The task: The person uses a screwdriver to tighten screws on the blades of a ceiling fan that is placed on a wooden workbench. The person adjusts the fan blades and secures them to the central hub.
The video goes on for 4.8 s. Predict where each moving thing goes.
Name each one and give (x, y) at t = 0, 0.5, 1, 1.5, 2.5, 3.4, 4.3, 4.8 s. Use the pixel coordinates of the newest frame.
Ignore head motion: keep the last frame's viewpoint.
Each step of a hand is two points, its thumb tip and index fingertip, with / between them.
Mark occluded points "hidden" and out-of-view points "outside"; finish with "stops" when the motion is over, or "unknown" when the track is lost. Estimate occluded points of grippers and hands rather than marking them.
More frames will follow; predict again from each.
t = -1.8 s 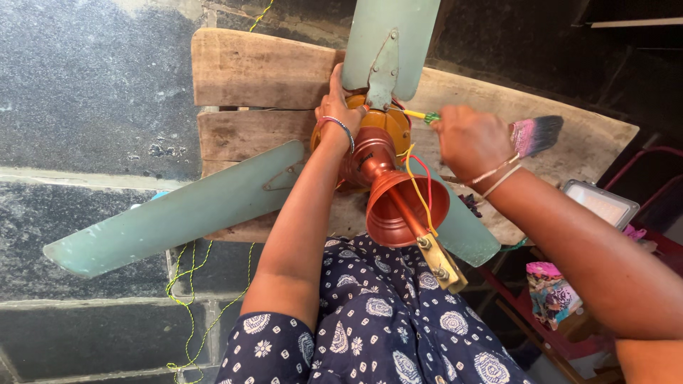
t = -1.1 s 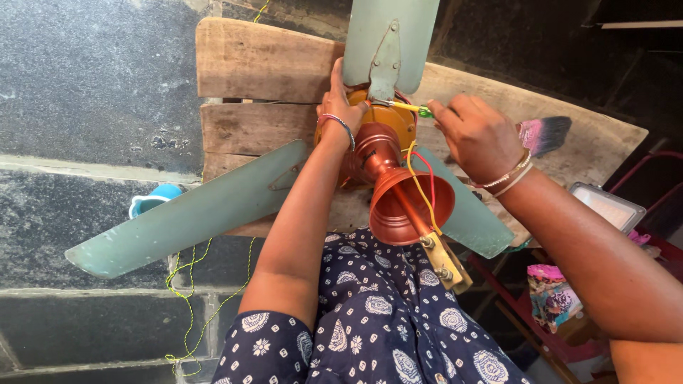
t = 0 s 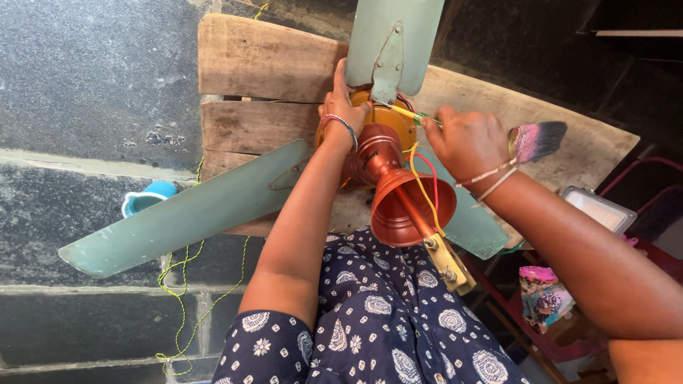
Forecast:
right hand: (423, 123)/(444, 123) (420, 124)/(435, 114) (433, 121)/(430, 115) (435, 117)/(424, 94) (425, 106)/(429, 102) (426, 113)/(426, 90) (434, 127)/(420, 108) (447, 136)/(428, 117)

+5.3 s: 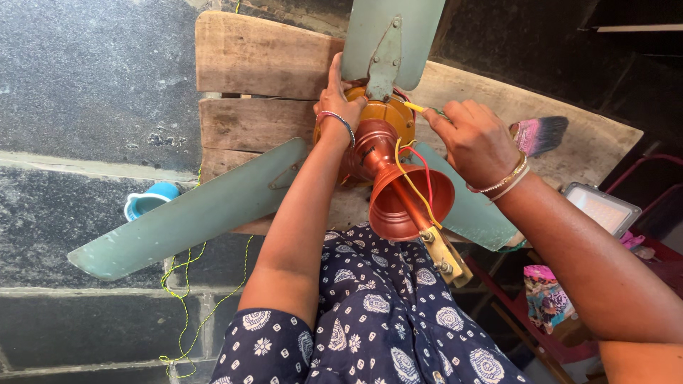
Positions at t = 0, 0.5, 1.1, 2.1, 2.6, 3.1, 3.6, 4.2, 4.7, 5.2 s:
green and yellow screwdriver: (424, 111) (420, 115) (425, 111) (423, 112) (421, 119) (467, 146) (481, 166) (476, 165) (470, 168) (458, 165)
three-blade ceiling fan: (370, 135) (370, 136) (370, 135) (368, 134) (366, 136) (375, 137) (368, 126) (351, 104) (354, 101) (359, 96)
left hand: (364, 102)/(336, 52) (364, 102)/(336, 52) (363, 102)/(335, 52) (362, 102)/(332, 53) (361, 104)/(331, 53) (361, 104)/(335, 55) (320, 159)/(304, 148) (383, 160)/(377, 156) stops
right hand: (450, 136)/(427, 113) (426, 132)/(429, 116) (435, 124)/(440, 114) (434, 123)/(442, 106) (430, 129)/(440, 129) (481, 164)/(475, 147) (492, 179)/(487, 165) (489, 176)/(483, 165) (478, 179)/(475, 166) (464, 169)/(474, 165)

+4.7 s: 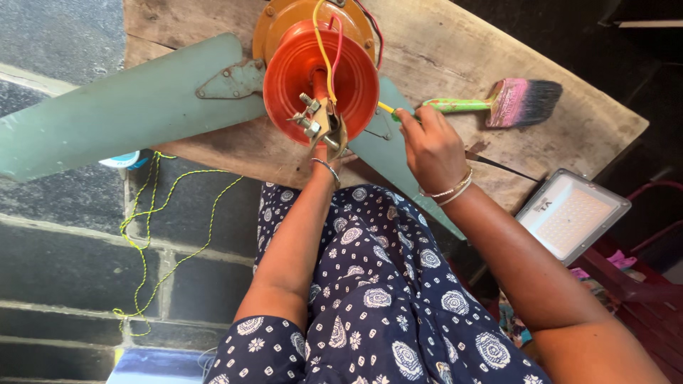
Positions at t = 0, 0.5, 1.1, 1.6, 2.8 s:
green and yellow screwdriver: (394, 113) (388, 115) (388, 117) (385, 134) hidden
three-blade ceiling fan: (317, 60) (320, 51) (320, 43) (324, 40) (326, 38)
left hand: (337, 127)/(341, 128) (333, 128)/(336, 124) (330, 122)/(337, 121) (331, 118)/(334, 116) (331, 114)/(341, 115)
right hand: (403, 129)/(399, 110) (392, 119)/(406, 119) (391, 128)/(407, 124) (387, 147)/(367, 128) (391, 150)/(362, 130)

